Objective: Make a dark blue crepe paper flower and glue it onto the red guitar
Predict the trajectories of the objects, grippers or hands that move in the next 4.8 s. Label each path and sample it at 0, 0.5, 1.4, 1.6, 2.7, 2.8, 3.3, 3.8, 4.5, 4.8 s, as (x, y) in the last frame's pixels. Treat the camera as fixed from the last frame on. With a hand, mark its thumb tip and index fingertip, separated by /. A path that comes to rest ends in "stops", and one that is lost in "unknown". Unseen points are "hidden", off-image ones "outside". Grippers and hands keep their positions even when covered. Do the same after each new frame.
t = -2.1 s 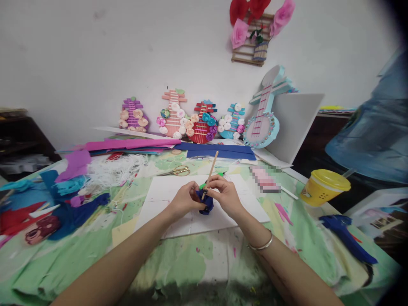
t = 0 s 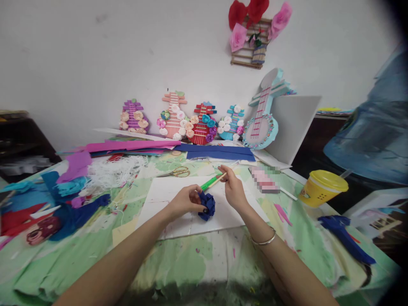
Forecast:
dark blue crepe paper flower: (207, 206) (208, 205) (199, 195) (199, 195) (202, 196) (200, 196) (198, 198) (199, 200) stops
thin wooden stick: (215, 181) (218, 172) (220, 170) (221, 179) (212, 192) (212, 192) (221, 173) (213, 194) stops
left hand: (207, 211)/(203, 197) (206, 197)/(205, 196) (195, 190)/(194, 184) (198, 191)/(196, 186) (199, 195)/(200, 187) (198, 193)/(198, 185) (200, 190)/(199, 186) (200, 193)/(201, 189) (204, 193)/(203, 190) (203, 195)/(202, 191)
right hand: (225, 183)/(219, 168) (208, 188)/(215, 193) (212, 190)/(212, 193) (208, 188)/(207, 189) (207, 191)/(206, 193) (207, 191)/(207, 192) (208, 187)/(208, 189) (204, 194)/(202, 194) stops

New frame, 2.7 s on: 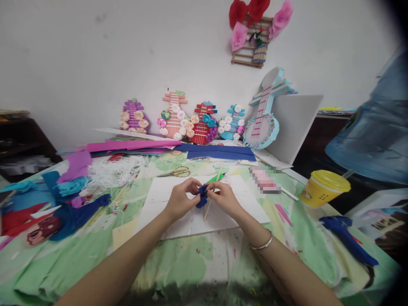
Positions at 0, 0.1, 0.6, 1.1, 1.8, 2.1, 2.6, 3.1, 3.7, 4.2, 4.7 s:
dark blue crepe paper flower: (202, 196) (201, 196) (198, 198) (200, 200) (202, 201) (202, 201) (202, 202) (205, 205) (202, 200) stops
thin wooden stick: (213, 192) (213, 192) (222, 173) (214, 194) (215, 194) (215, 194) (215, 194) (218, 196) (217, 196) stops
left hand: (199, 195)/(201, 187) (199, 193)/(198, 185) (200, 190)/(199, 186) (201, 193)/(202, 189) (204, 193)/(204, 190) (204, 195)/(203, 192) (206, 199)/(204, 192) (206, 194)/(199, 194) (203, 189)/(198, 184) (207, 201)/(204, 186) (205, 192)/(202, 192)

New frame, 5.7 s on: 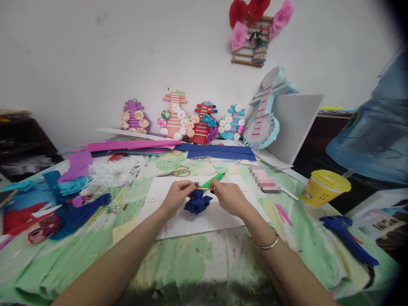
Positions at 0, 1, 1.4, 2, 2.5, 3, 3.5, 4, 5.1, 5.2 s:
left hand: (201, 184)/(202, 190) (199, 187)/(203, 189) (200, 189)/(204, 191) (200, 190)/(202, 195) (199, 191)/(201, 194) (197, 193)/(197, 198) (197, 192)/(202, 194) (198, 192)/(202, 194) (200, 195)/(203, 198) (201, 194)/(202, 197)
right hand: (217, 190)/(212, 190) (215, 189)/(214, 192) (217, 189)/(215, 192) (213, 185)/(213, 188) (212, 186)/(211, 190) (209, 188)/(209, 192) (210, 186)/(209, 190) (211, 187)/(209, 191) (204, 195)/(210, 195) (204, 194)/(209, 195)

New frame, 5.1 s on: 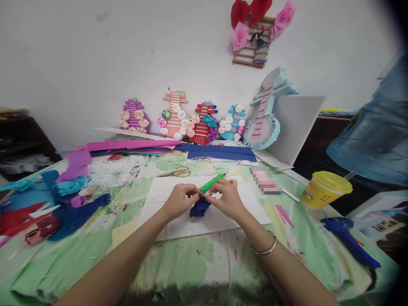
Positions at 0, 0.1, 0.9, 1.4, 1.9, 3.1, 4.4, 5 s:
dark blue crepe paper flower: (200, 207) (200, 207) (201, 214) (203, 198) (209, 197) (209, 200) (208, 208) (208, 208)
thin wooden stick: (208, 194) (208, 194) (208, 201) (211, 167) (211, 167) (205, 164) stops
left hand: (201, 196)/(204, 199) (202, 195)/(203, 198) (201, 204)/(204, 207) (199, 191)/(204, 192) (204, 193)/(207, 190) (205, 197)/(205, 195) (205, 203)/(202, 202) (206, 204)/(203, 201)
right hand: (205, 195)/(210, 196) (205, 195)/(210, 196) (204, 200)/(208, 199) (212, 189)/(214, 177) (203, 197)/(206, 186) (203, 203)/(206, 190) (212, 184)/(206, 190) (211, 183)/(208, 193)

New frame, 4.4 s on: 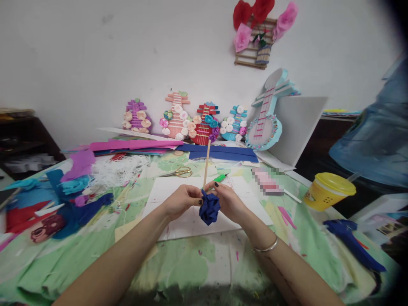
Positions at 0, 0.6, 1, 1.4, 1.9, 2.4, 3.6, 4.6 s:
dark blue crepe paper flower: (210, 208) (210, 208) (207, 195) (204, 192) (205, 193) (204, 194) (209, 210) (207, 213)
thin wooden stick: (207, 166) (208, 166) (198, 165) (194, 164) (195, 165) (197, 166) (220, 177) (218, 178)
left hand: (207, 203)/(204, 202) (207, 204)/(205, 201) (205, 193)/(204, 193) (203, 191)/(200, 191) (204, 192)/(199, 193) (204, 193)/(199, 193) (209, 208)/(206, 203) (209, 211)/(204, 207)
right hand: (214, 184)/(207, 190) (213, 184)/(210, 193) (216, 183)/(219, 186) (208, 191)/(207, 190) (205, 194)/(207, 197) (203, 198)/(205, 199) (213, 186)/(213, 187) (212, 188)/(210, 189)

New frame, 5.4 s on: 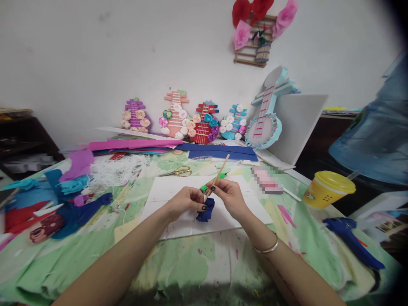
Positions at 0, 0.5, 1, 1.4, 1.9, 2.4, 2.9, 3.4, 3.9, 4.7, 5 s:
dark blue crepe paper flower: (207, 211) (205, 210) (207, 211) (205, 213) (202, 206) (201, 205) (199, 205) (201, 204) (205, 204) (204, 198) (203, 199)
thin wooden stick: (217, 178) (217, 177) (218, 176) (247, 163) (230, 180) (211, 180) (210, 180) (210, 181) (211, 181) (213, 178) (213, 177)
left hand: (208, 210)/(202, 205) (208, 208)/(200, 203) (211, 210)/(204, 205) (208, 213)/(203, 206) (205, 202)/(203, 197) (203, 198)/(201, 195) (205, 196)/(203, 193) stops
right hand: (210, 187)/(208, 186) (211, 186)/(208, 185) (214, 183)/(211, 182) (238, 168)/(237, 165) (223, 179)/(219, 179) (207, 200)/(208, 195) (207, 201)/(209, 195) (208, 200)/(208, 195) (209, 200)/(208, 194) (208, 195)/(210, 192) (209, 194)/(211, 192)

